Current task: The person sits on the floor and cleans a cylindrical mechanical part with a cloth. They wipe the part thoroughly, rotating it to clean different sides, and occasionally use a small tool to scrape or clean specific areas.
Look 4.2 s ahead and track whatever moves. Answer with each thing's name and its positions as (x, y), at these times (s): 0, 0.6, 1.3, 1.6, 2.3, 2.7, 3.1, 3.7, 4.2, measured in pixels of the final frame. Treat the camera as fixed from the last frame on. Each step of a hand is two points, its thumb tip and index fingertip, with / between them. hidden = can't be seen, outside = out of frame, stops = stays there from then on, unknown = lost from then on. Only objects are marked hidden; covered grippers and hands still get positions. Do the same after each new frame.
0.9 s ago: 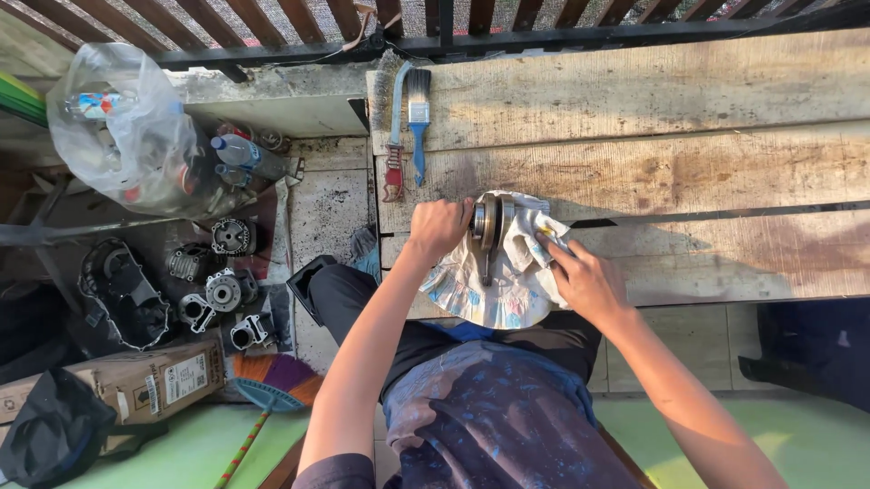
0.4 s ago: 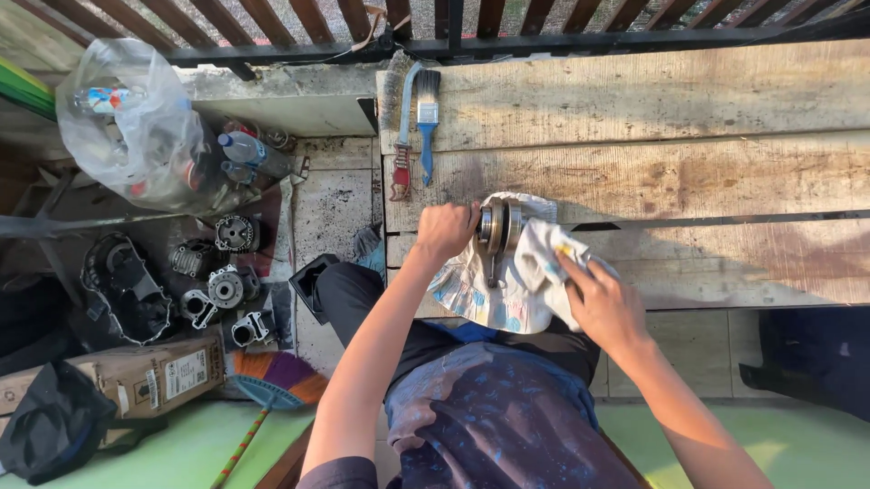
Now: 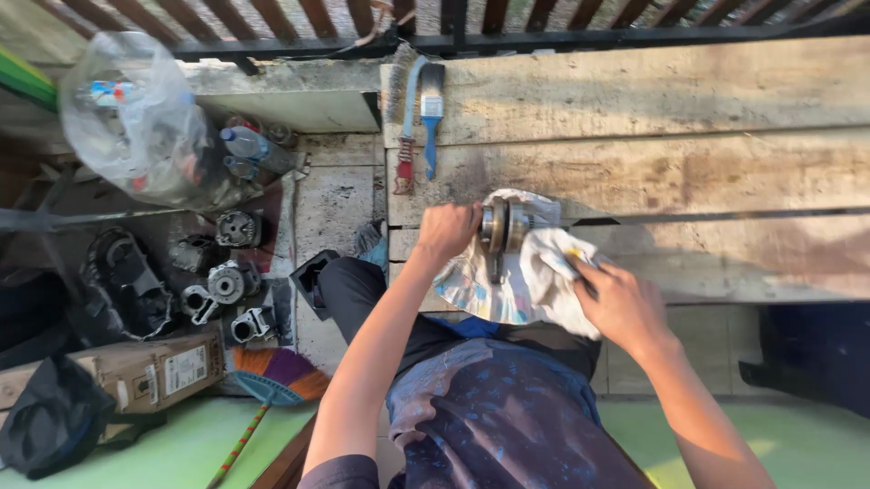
left hand: (480, 210)/(465, 232) (483, 210)/(465, 234) (480, 208)/(463, 234) (481, 210)/(464, 234) (481, 210)/(467, 236) (475, 212)/(469, 238) (473, 214)/(470, 238) (461, 219)/(460, 222) (440, 257)/(438, 251)
right hand: (576, 284)/(570, 268) (577, 268)/(571, 249) (560, 272)/(556, 259) (576, 268)/(566, 250) (518, 285)/(507, 251) (540, 310)/(532, 274) (523, 308)/(516, 278) (535, 323)/(525, 298) (521, 299)/(507, 265)

